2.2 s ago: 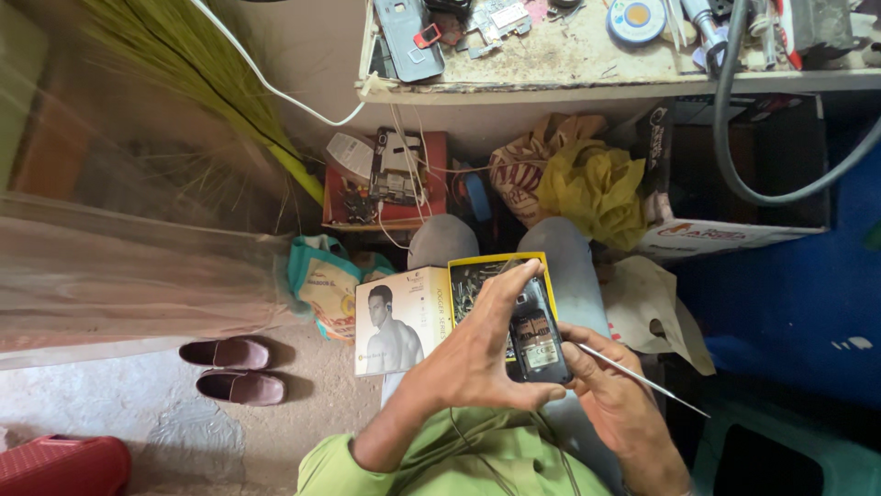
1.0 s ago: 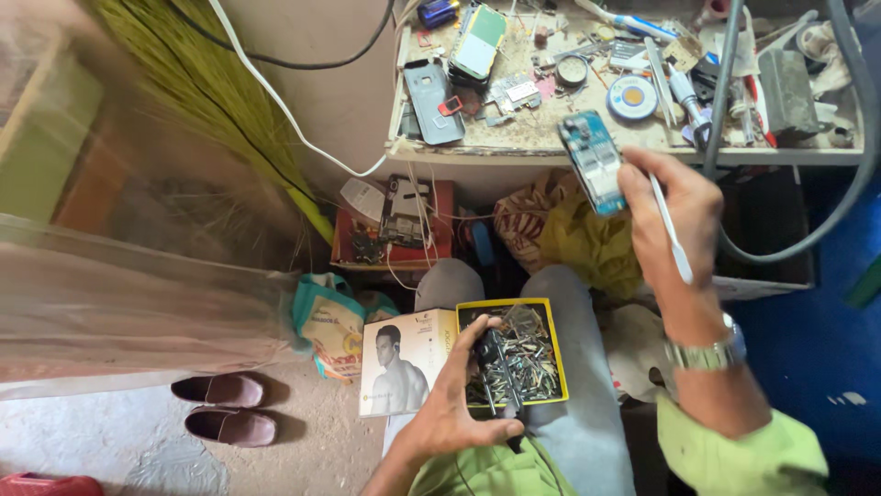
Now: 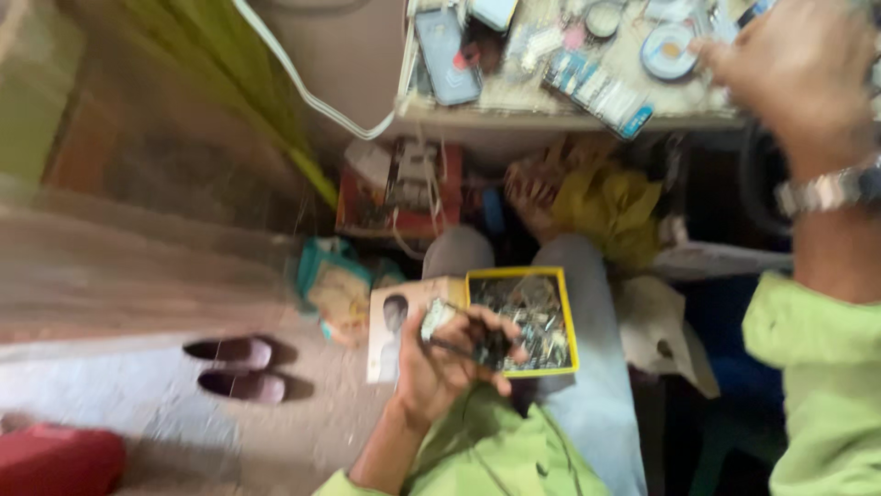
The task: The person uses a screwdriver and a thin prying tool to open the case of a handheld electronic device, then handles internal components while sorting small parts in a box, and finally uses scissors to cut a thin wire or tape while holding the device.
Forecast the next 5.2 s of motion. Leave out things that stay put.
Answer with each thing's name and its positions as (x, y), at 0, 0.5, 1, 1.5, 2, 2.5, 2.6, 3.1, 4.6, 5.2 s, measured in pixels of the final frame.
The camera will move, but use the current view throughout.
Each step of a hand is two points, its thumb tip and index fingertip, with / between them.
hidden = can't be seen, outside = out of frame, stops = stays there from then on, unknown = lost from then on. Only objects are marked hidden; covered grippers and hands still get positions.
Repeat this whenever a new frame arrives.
black phone housing frame: (465, 335) (458, 332) (436, 323) (451, 321) (464, 331) (477, 341) (482, 340) (495, 362) (511, 369) (513, 359)
tiny thin phone part: hidden hidden hidden (533, 341) (546, 321) (559, 340) (558, 338) (554, 340) (544, 347) (545, 344)
left hand: (417, 308)/(491, 330) (414, 304)/(479, 298) (384, 303)/(456, 287) (403, 289)/(467, 295) (416, 304)/(490, 297) (423, 320)/(510, 306) (429, 310)/(509, 307) (504, 347)/(498, 328) (507, 361)/(513, 356) (510, 357)/(515, 338)
right hand: (697, 51)/(732, 81) (540, 305)/(538, 291) (526, 344)/(533, 340) (537, 347)/(541, 340) (564, 339)/(552, 325) (570, 353)/(565, 337) (570, 356)/(563, 336) (565, 350)/(558, 335) (558, 353)/(552, 340) (560, 354)/(556, 325)

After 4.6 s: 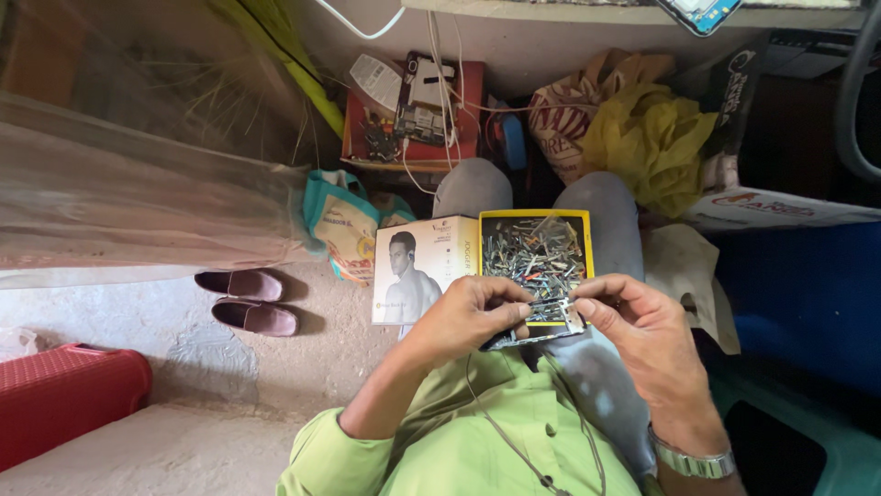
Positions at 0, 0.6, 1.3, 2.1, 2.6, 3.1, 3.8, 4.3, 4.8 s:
black phone housing frame: (534, 321) (540, 311) (525, 299) (514, 298) (541, 323) stops
tiny thin phone part: (569, 299) (570, 296) (583, 278) (578, 283) (575, 286) (588, 262) (583, 248) (518, 285) (500, 282)
left hand: (526, 312)/(533, 307) (532, 308)/(538, 288) (522, 297)/(527, 283) (508, 292)/(510, 280) (529, 295)/(529, 277) (581, 283)/(598, 261) (572, 250)/(575, 235) (506, 280)/(508, 279) (491, 281)/(495, 280)
right hand: (585, 306)/(578, 292) (587, 308)/(584, 276) (591, 284)/(587, 272) (560, 308)/(570, 300) (585, 300)/(578, 290) (592, 278)/(577, 273) (590, 259)/(559, 254) outside outside

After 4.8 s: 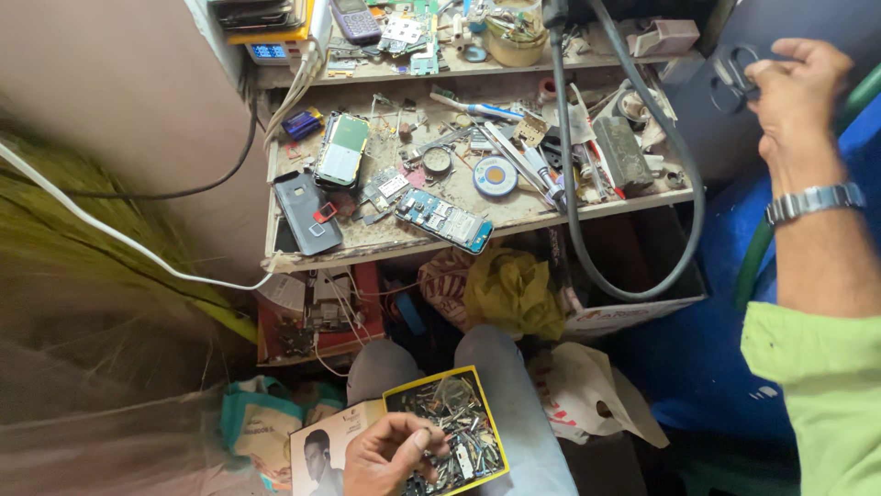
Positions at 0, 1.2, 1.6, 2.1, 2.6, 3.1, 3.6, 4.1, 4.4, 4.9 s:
scissors with dark gray handles: (730, 69) (604, 476) (600, 477) (516, 467) (515, 462) (511, 467) (531, 462) stops
tiny thin phone part: (431, 431) (447, 407) (465, 408) (476, 415) (480, 415) (480, 422) (504, 409) (510, 414) (510, 416) (517, 422)
left hand: (422, 434)/(426, 432) (438, 410)/(447, 410) (457, 412)/(466, 412) (468, 420)/(478, 418) (473, 419)/(482, 419) (475, 423)/(481, 423) (502, 410)/(503, 405) (509, 415)/(511, 414) (510, 417)/(509, 417) (514, 423)/(515, 421)
right hand: (755, 69)/(777, 48) outside/(614, 489) outside/(595, 452) outside/(525, 448) outside/(526, 450) outside/(522, 453) outside/(542, 450) stops

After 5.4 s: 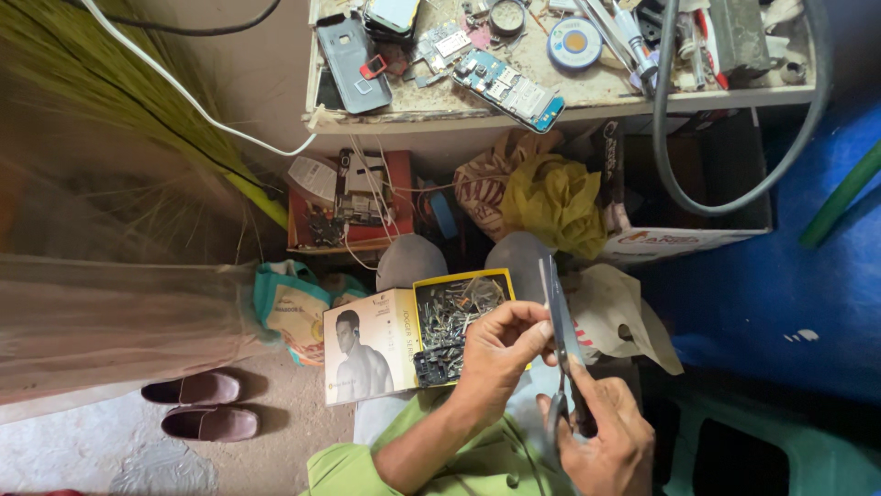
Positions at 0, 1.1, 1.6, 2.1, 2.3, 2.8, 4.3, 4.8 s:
scissors with dark gray handles: (563, 361) (587, 364) (588, 372) (672, 284) outside outside hidden hidden
tiny thin phone part: (552, 324) (545, 318) (532, 313) (490, 322) (463, 340) (430, 366) (468, 331) (451, 341)
left hand: (550, 328)/(553, 321) (531, 322)/(539, 312) (519, 314)/(527, 307) (482, 322)/(489, 313) (454, 343)/(463, 326) (427, 364)/(434, 354) (463, 334)/(460, 315) (451, 349)/(442, 323)
right hand: (547, 406)/(573, 358) (575, 410)/(580, 361) (574, 417)/(581, 361) (675, 343)/(683, 315) (876, 187)/(867, 154) outside unknown

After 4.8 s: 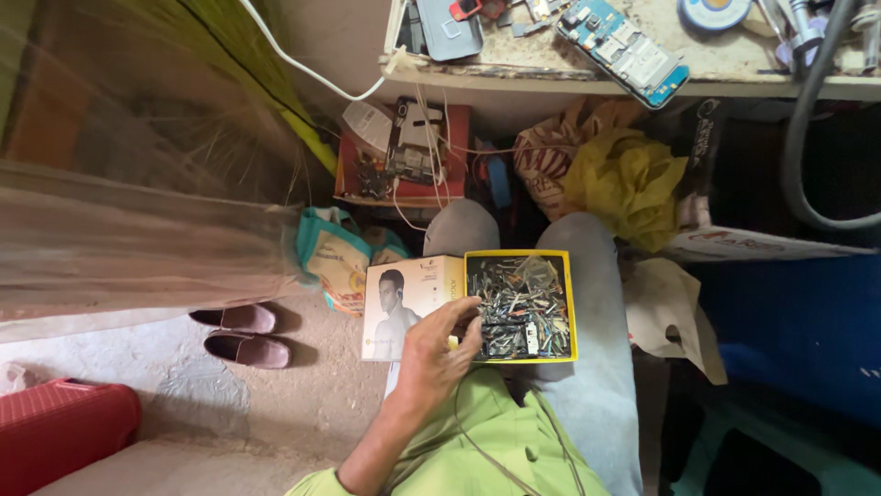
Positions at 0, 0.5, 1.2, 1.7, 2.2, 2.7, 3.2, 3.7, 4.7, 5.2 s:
black phone housing frame: (504, 339) (497, 322) (513, 314) (497, 315) (509, 324) (519, 339) (524, 337) (524, 341) (518, 342) (517, 339)
tiny thin phone part: (480, 316) (476, 316) (514, 330) (541, 318) (555, 297) (553, 307) (553, 308) (554, 309) (597, 302) (546, 307)
left hand: (480, 323)/(474, 296) (476, 323)/(470, 291) (506, 337)/(500, 294) (487, 318)/(474, 283) (486, 315)/(481, 311) (501, 313)/(504, 303) (506, 316)/(512, 317) (506, 318)/(511, 316) (498, 318)/(502, 313) (498, 316)/(502, 313)

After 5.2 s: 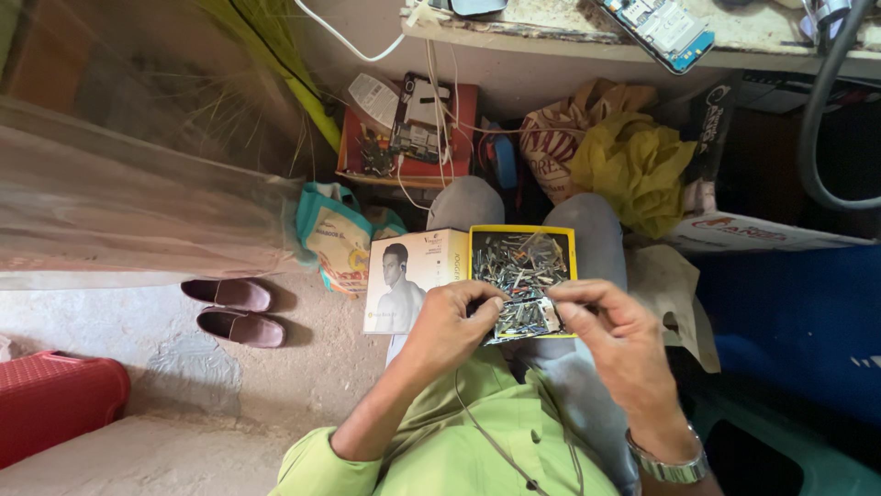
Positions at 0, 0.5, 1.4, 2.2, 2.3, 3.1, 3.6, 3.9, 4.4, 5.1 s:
tiny thin phone part: (548, 295) (535, 304) (525, 306) (526, 308) (527, 308) (522, 310) (520, 310) (524, 315) stops
left hand: (498, 302)/(502, 300) (501, 305)/(502, 298) (506, 309)/(509, 302) (517, 316)/(516, 303) (516, 315)/(515, 301) (513, 315)/(511, 308) (511, 319)/(509, 310) (514, 325)/(511, 311) stops
right hand: (565, 311)/(558, 294) (541, 315)/(542, 305) (532, 318)/(533, 308) (537, 317)/(530, 296) (536, 316)/(529, 297) (531, 320)/(530, 304) (532, 323)/(528, 308) (534, 322)/(535, 311) (535, 325)/(538, 317) (535, 320)/(539, 302)

